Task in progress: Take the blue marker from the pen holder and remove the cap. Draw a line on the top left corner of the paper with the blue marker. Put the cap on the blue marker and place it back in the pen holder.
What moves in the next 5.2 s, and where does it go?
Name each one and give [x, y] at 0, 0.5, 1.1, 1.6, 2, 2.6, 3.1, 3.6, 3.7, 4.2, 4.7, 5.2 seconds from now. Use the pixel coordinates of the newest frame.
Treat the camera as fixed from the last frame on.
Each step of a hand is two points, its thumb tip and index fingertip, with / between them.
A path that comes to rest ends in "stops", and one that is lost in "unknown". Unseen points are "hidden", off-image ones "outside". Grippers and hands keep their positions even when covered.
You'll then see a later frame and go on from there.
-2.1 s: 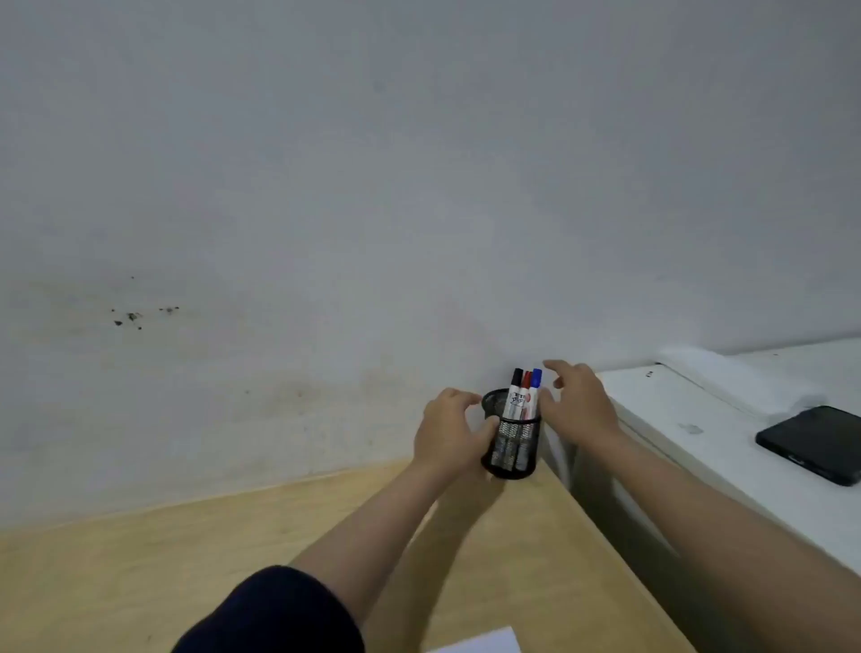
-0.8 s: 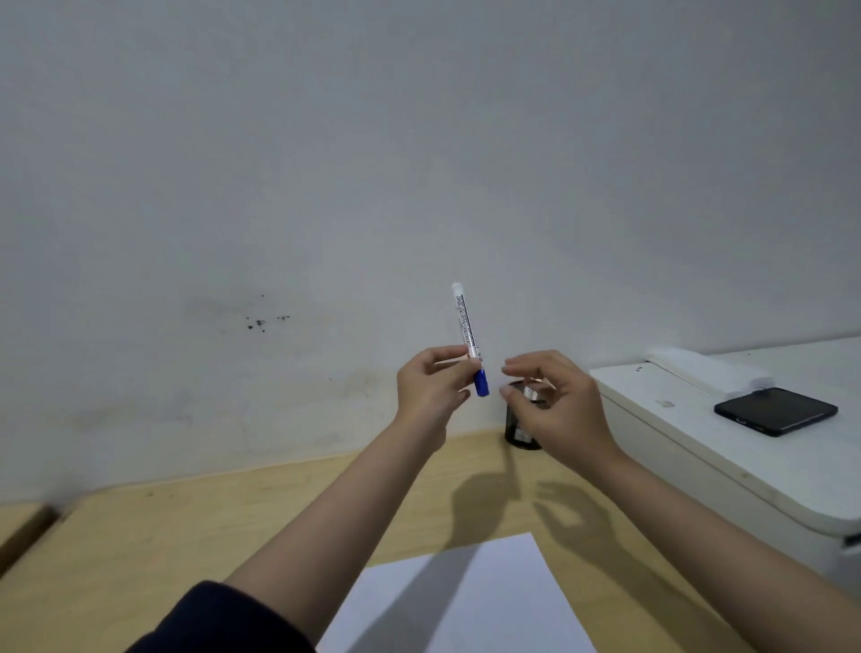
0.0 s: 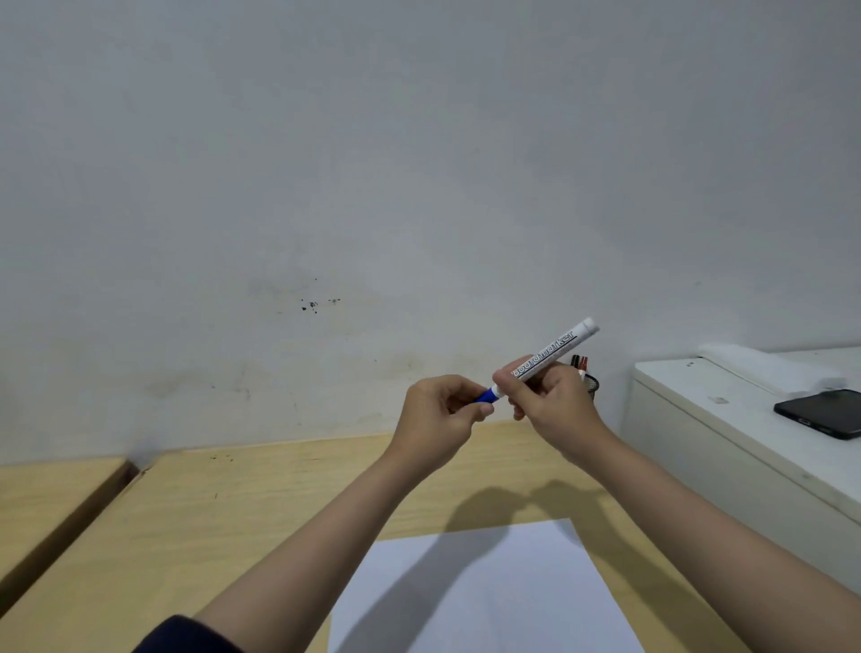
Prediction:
blue whiteboard marker: [542, 358] [532, 408] [482, 467] [417, 501] [384, 523] [381, 521] [408, 480] [466, 473] [479, 476] [512, 467] [513, 467] [490, 410]
blue marker cap: [486, 397] [410, 471] [402, 496] [402, 496] [402, 496] [402, 496] [398, 495] [394, 494] [395, 492] [439, 455] [442, 460] [439, 412]
left hand: [486, 407]/[493, 400] [407, 474]/[417, 464] [384, 507]/[380, 491] [382, 575]/[367, 562] [346, 593]/[339, 584] [349, 584]/[341, 573] [353, 581]/[335, 574] [403, 499]/[410, 480] [397, 501]/[408, 494] [434, 459]/[440, 449] [452, 470]/[453, 458] [445, 416]/[444, 405]
right hand: [497, 374]/[498, 382] [494, 420]/[488, 416] [439, 476]/[438, 473] [380, 508]/[379, 511] [350, 542]/[347, 544] [348, 543]/[346, 546] [383, 482]/[380, 479] [436, 475]/[437, 469] [446, 479]/[446, 473] [470, 472]/[470, 465] [462, 476]/[461, 463] [467, 449]/[464, 451]

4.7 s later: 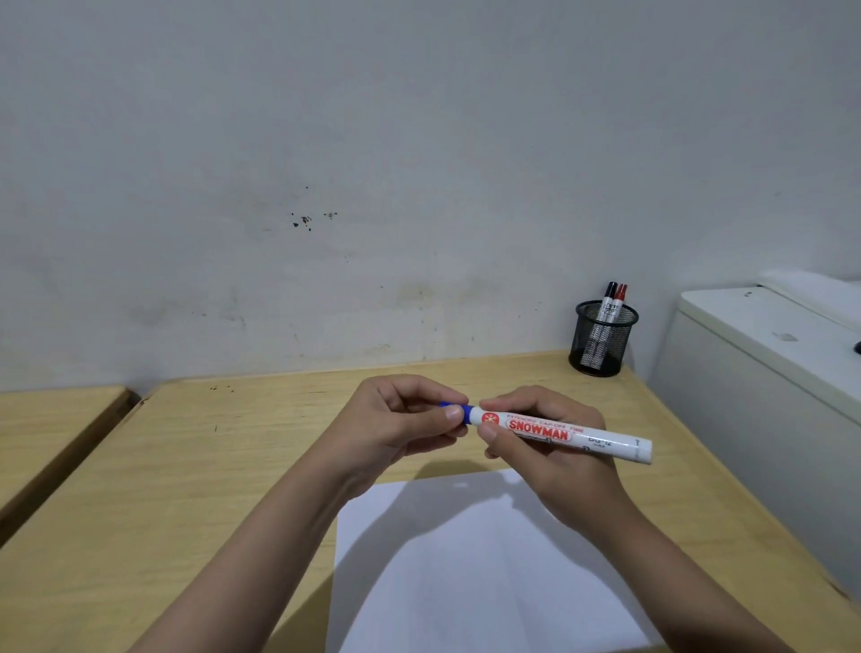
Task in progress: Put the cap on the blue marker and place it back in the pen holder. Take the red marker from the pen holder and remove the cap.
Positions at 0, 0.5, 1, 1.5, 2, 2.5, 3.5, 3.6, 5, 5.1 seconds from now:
blue whiteboard marker: [554, 434] [523, 361] [602, 315] [636, 291] [611, 321] stops
blue marker cap: [457, 412] [454, 353] [592, 297] [652, 264] [625, 291] stops
red whiteboard marker: [609, 327] [609, 327] [609, 327] [609, 327] [609, 327] [606, 296] [573, 328] [563, 336] [468, 434] [448, 433]
red marker cap: [620, 292] [620, 292] [620, 292] [620, 292] [620, 292] [630, 281] [474, 365] [465, 373] [368, 448] [368, 448]
left hand: [469, 422]/[470, 408] [462, 356]/[460, 343] [580, 304]/[565, 294] [602, 310]/[586, 306] [602, 310]/[585, 306] [602, 287]/[615, 314] [500, 386]/[474, 361] [491, 392]/[464, 373] [353, 460]/[352, 425] [350, 471]/[348, 451]
right hand: [480, 429]/[480, 415] [488, 400]/[484, 399] [587, 330]/[605, 269] [634, 283]/[650, 253] [610, 297]/[623, 283] [613, 287]/[631, 270] [515, 338]/[511, 333] [503, 350]/[501, 350] [415, 435]/[421, 439] [399, 438]/[399, 439]

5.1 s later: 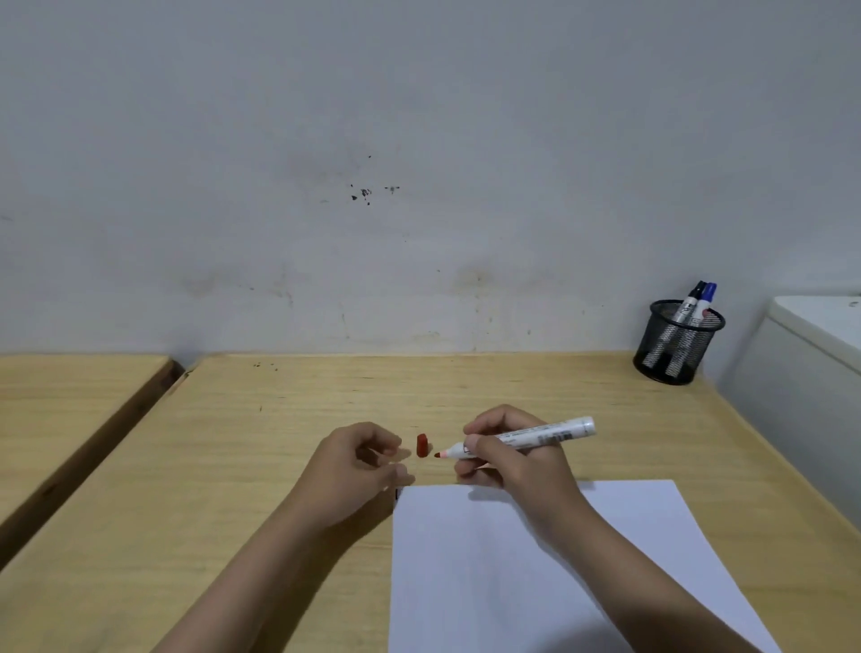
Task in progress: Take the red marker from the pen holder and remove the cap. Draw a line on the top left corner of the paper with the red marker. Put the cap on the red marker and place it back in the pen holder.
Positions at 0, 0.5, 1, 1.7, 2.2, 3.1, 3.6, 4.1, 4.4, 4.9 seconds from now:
red whiteboard marker: [519, 439] [467, 470] [457, 472] [486, 456] [561, 422] [667, 472] [582, 396] [746, 322] [752, 266] [703, 332]
red marker cap: [422, 444] [422, 444] [422, 444] [422, 444] [413, 430] [537, 430] [541, 372] [765, 269] [784, 226] [719, 292]
left hand: [405, 468]/[403, 446] [409, 522]/[397, 489] [409, 522]/[400, 486] [410, 519]/[397, 493] [433, 437]/[439, 434] [533, 425]/[536, 425] [539, 360]/[532, 360] [678, 308]/[652, 315] [695, 306]/[674, 297] [694, 310]/[667, 301]
right hand: [467, 440]/[468, 442] [416, 475]/[429, 482] [410, 480]/[420, 487] [434, 449]/[439, 454] [500, 401]/[506, 392] [560, 458]/[560, 441] [592, 425]/[614, 425] [736, 304]/[772, 247] [758, 249]/[791, 213] [696, 295]/[712, 268]

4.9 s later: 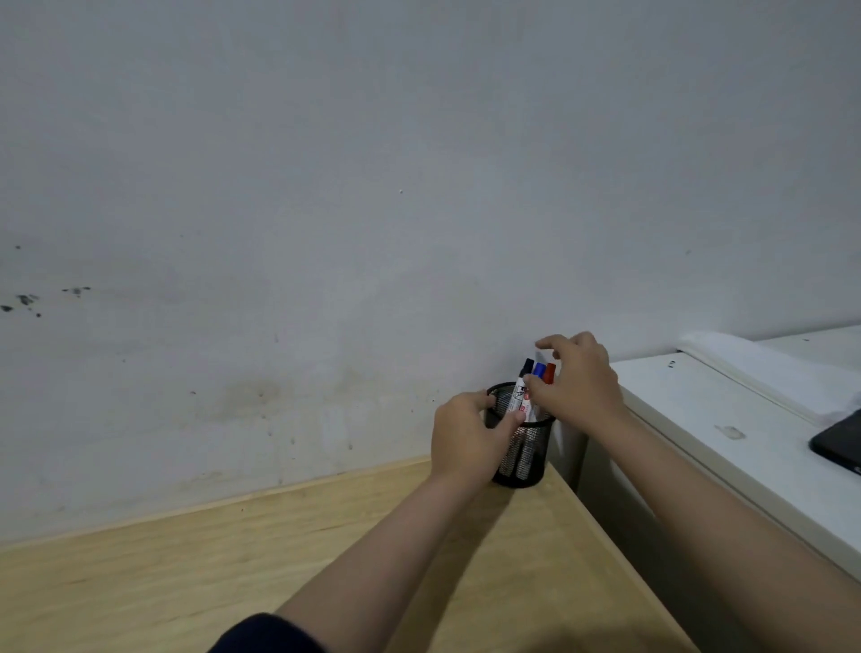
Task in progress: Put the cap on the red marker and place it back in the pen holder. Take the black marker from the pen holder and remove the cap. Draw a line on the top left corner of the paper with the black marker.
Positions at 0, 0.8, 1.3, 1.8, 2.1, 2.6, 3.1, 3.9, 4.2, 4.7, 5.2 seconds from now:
black whiteboard marker: [515, 403] [503, 383] [456, 493] [410, 613] outside outside outside outside outside outside outside
black marker cap: [526, 368] [504, 402] outside outside outside outside stops
left hand: [521, 405]/[496, 392] [493, 369]/[514, 404] [378, 595]/[414, 598] outside outside outside outside outside outside outside outside
right hand: [527, 379]/[539, 345] [513, 422]/[511, 398] [417, 494]/[418, 519] outside outside outside outside outside outside outside outside

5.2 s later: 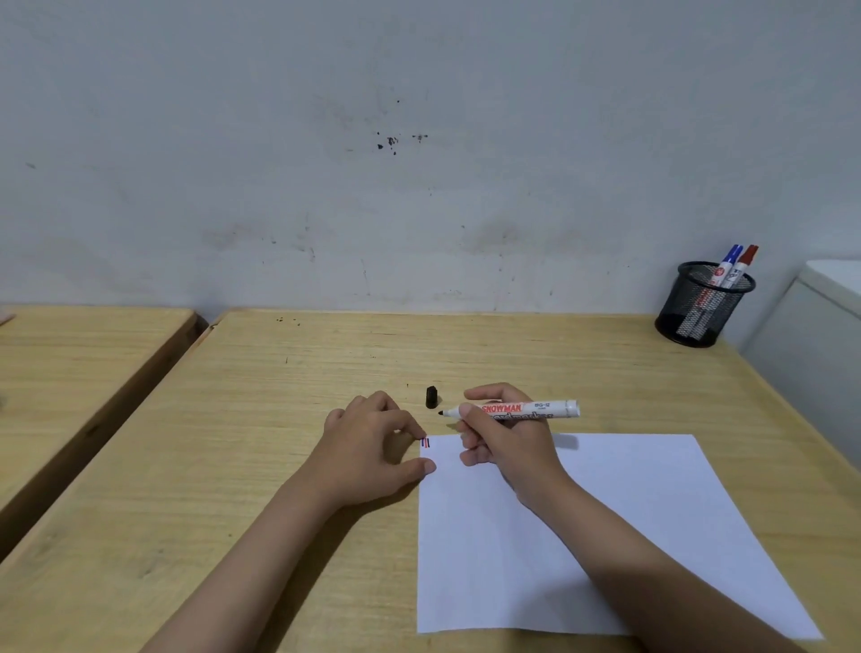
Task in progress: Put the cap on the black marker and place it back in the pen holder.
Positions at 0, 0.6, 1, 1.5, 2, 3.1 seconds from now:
black whiteboard marker: [511, 411] [583, 386] [637, 389] [762, 422] [648, 347] [749, 273]
black marker cap: [432, 397] [470, 364] [539, 363] [612, 375] [609, 323] [773, 241]
left hand: [436, 460]/[427, 435] [460, 359]/[467, 357] [522, 360]/[535, 358] [608, 382]/[599, 370] [598, 313]/[598, 303] [731, 274]/[703, 268]
right hand: [461, 409]/[463, 400] [522, 374]/[528, 370] [564, 377]/[576, 368] [632, 402]/[649, 385] [654, 372]/[687, 356] [756, 262]/[770, 236]

